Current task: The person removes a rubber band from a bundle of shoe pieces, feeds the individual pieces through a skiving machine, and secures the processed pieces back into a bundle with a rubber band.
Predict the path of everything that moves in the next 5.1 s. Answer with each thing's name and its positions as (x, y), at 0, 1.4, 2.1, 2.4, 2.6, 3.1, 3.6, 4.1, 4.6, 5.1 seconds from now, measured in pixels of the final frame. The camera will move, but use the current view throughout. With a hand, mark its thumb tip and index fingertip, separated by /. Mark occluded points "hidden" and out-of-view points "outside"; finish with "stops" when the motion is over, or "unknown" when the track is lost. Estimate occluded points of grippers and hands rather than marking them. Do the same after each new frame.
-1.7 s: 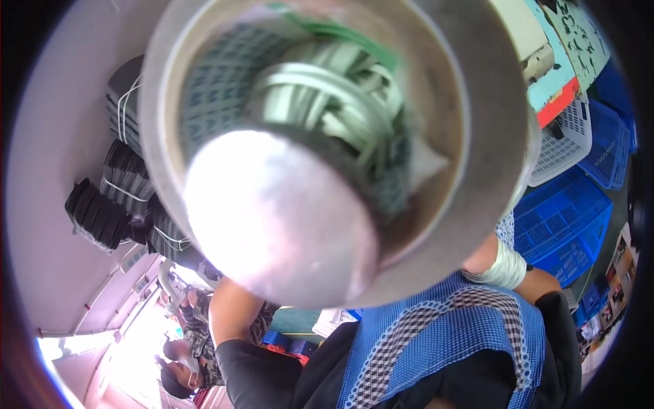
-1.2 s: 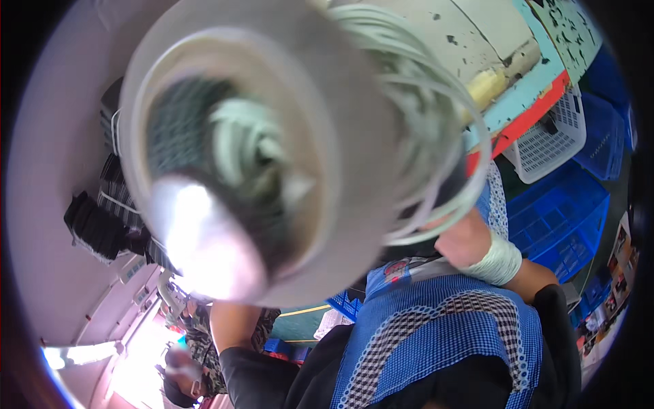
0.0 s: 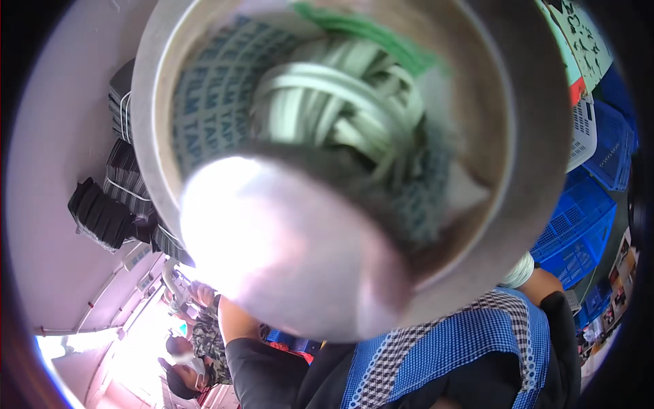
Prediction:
thin stack of dark grey shoe pieces: hidden hidden hidden hidden hidden hidden (459, 230) (466, 197) (450, 259) (367, 214)
left hand: (356, 158)/(355, 154) (361, 165)/(363, 161) (359, 145)/(358, 152) (359, 163)/(363, 172) (358, 171)/(356, 168) (365, 159)/(367, 160) (367, 166)/(376, 179) (411, 245)/(401, 193) (443, 264)/(447, 218) (366, 201)/(371, 186)
right hand: (440, 215)/(428, 184) (436, 227)/(418, 193) (438, 221)/(425, 188) (442, 214)/(429, 182) (435, 229)/(425, 192) (448, 218)/(444, 177) (441, 238)/(438, 190) (488, 245)/(474, 197) (467, 236)/(444, 187) (469, 169)/(460, 136)

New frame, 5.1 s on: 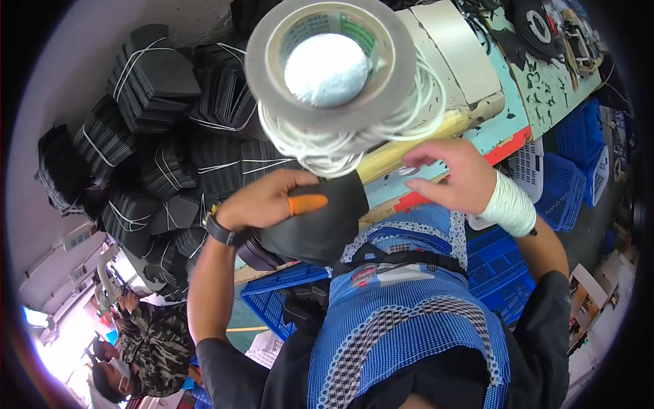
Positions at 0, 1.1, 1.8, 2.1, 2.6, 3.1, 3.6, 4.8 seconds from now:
thin stack of dark grey shoe pieces: (317, 220) (366, 180) (331, 205) (350, 190) (332, 190) (325, 209) hidden (343, 214)
left hand: (318, 206)/(324, 197) (291, 187)/(291, 178) (289, 195)/(288, 189) (290, 199)/(290, 193) (291, 197)/(290, 193) (292, 198)/(291, 196) (293, 208)/(291, 205) (330, 199)/(324, 197)
right hand: (413, 186)/(408, 160) (407, 164)/(401, 154) (398, 167)/(390, 151) (412, 173)/(403, 156) (424, 128)/(424, 104) (396, 160)/(391, 146) (426, 165)/(419, 154) (400, 180)/(407, 188)

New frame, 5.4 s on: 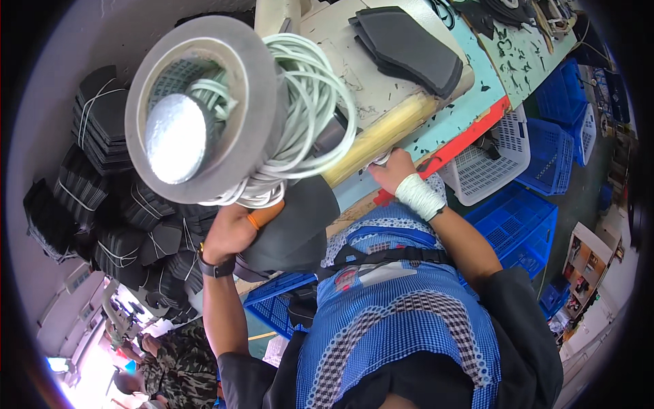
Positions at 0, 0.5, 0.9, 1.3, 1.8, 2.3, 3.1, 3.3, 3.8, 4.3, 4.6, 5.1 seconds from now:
thin stack of dark grey shoe pieces: (294, 227) (286, 237) (291, 227) (295, 217) (291, 225) (293, 217) (294, 228) (304, 209) (335, 149) (372, 79) (394, 41) (400, 31)
small black scrap piece: hidden hidden hidden hidden hidden hidden hidden hidden hidden hidden (405, 164) (388, 177)
left hand: (278, 202)/(279, 205) (249, 187)/(252, 184) (249, 189)/(251, 184) (245, 189)/(246, 184) (245, 184)/(246, 178) (248, 183)/(247, 175) (249, 191)/(249, 181) (259, 191)/(258, 180) (277, 198)/(274, 184) (286, 183)/(284, 196) (311, 235)/(309, 243) (352, 193)/(353, 187)
right hand: (368, 166)/(378, 160) (375, 183)/(394, 188) (395, 171)/(385, 149) (385, 172)/(382, 160) (363, 169)/(353, 159) (359, 167)/(358, 146) (357, 161)/(347, 146) (402, 169)/(392, 155) (362, 158)/(349, 144) (368, 160)/(356, 149) (441, 84)/(436, 50) (400, 179)/(406, 162)

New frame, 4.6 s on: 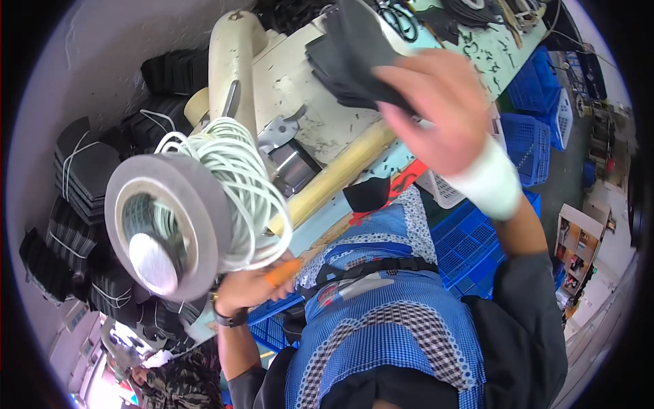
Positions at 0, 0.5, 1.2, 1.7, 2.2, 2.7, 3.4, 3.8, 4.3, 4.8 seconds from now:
thin stack of dark grey shoe pieces: (353, 63) (359, 52) (341, 52) (417, 67) hidden hidden (431, 98) (431, 98) (431, 98) hidden
thick stack of black shoe pieces: hidden (245, 278) (245, 278) (245, 278) (248, 273) (252, 296) (363, 345) (357, 342) (306, 280) (296, 251)
left hand: (292, 263)/(291, 270) (327, 216)/(329, 209) (361, 59)/(367, 49) (316, 268)/(315, 256) (239, 284)/(234, 280) (287, 313)/(249, 278) (327, 361)/(326, 315) (318, 370)/(314, 325) (277, 267)/(277, 248) (267, 235)/(276, 221)
right hand: (397, 110)/(388, 80) (372, 197)/(377, 180) (372, 48)/(372, 23) (419, 85)/(437, 63) (248, 273)/(249, 249) (268, 302)/(268, 270) (352, 324)/(325, 318) (362, 320)/(331, 316) (327, 266)/(325, 259) (319, 245)/(316, 245)

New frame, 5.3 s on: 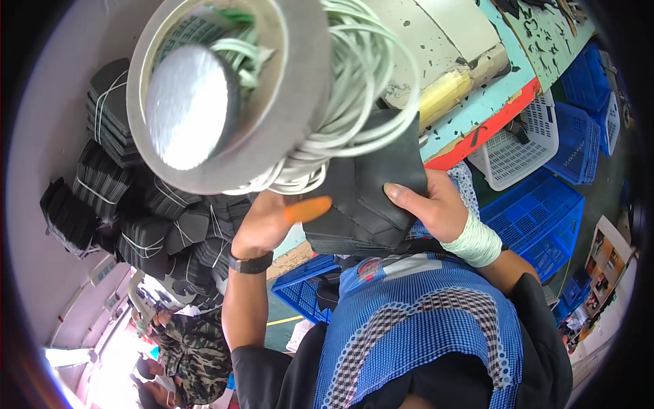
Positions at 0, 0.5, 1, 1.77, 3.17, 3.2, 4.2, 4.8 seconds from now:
thick stack of black shoe pieces: (363, 189) (373, 180) (369, 184) (364, 196) (376, 181) (376, 181) (397, 171) (412, 163)
left hand: (310, 170)/(322, 167) (306, 172)/(316, 167) (316, 171)/(315, 160) (330, 167)/(331, 153) (317, 178)/(321, 174) (318, 175)/(320, 168) (330, 183)/(333, 175) (331, 160)/(347, 166)
right hand: (392, 190)/(382, 186) (400, 186)/(389, 178) (402, 183)/(393, 172) (412, 178)/(403, 159) (410, 182)/(414, 144) (410, 181)/(415, 143) (413, 183)/(424, 141) (423, 185)/(437, 136)

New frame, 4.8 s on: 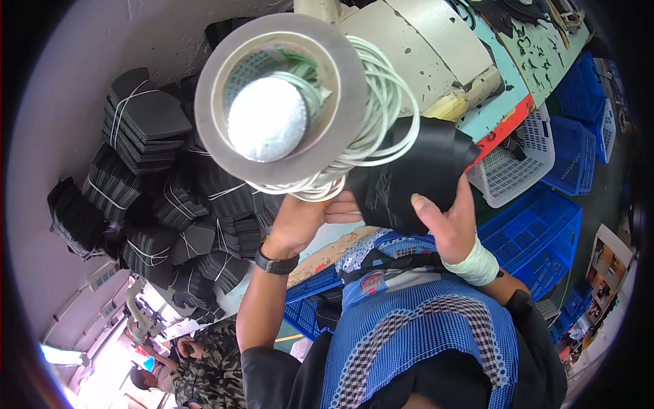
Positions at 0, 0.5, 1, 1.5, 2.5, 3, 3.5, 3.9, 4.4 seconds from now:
thick stack of black shoe pieces: (409, 179) (393, 247) (369, 289) (369, 224) (365, 225) (370, 220) (377, 217) (367, 220) (375, 213)
left hand: (334, 179)/(349, 185) (402, 258)/(405, 197) (321, 292)/(369, 237) (332, 239)/(339, 191) (326, 191)/(335, 174) (321, 192)/(337, 186) (329, 191)/(342, 194) (326, 196)/(338, 184) (328, 189)/(341, 189)
right hand: (420, 200)/(432, 155) (428, 236)/(425, 198) (402, 285)/(365, 263) (400, 232)/(380, 211) (409, 189)/(400, 181) (413, 185)/(404, 173) (417, 180)/(408, 171) stops

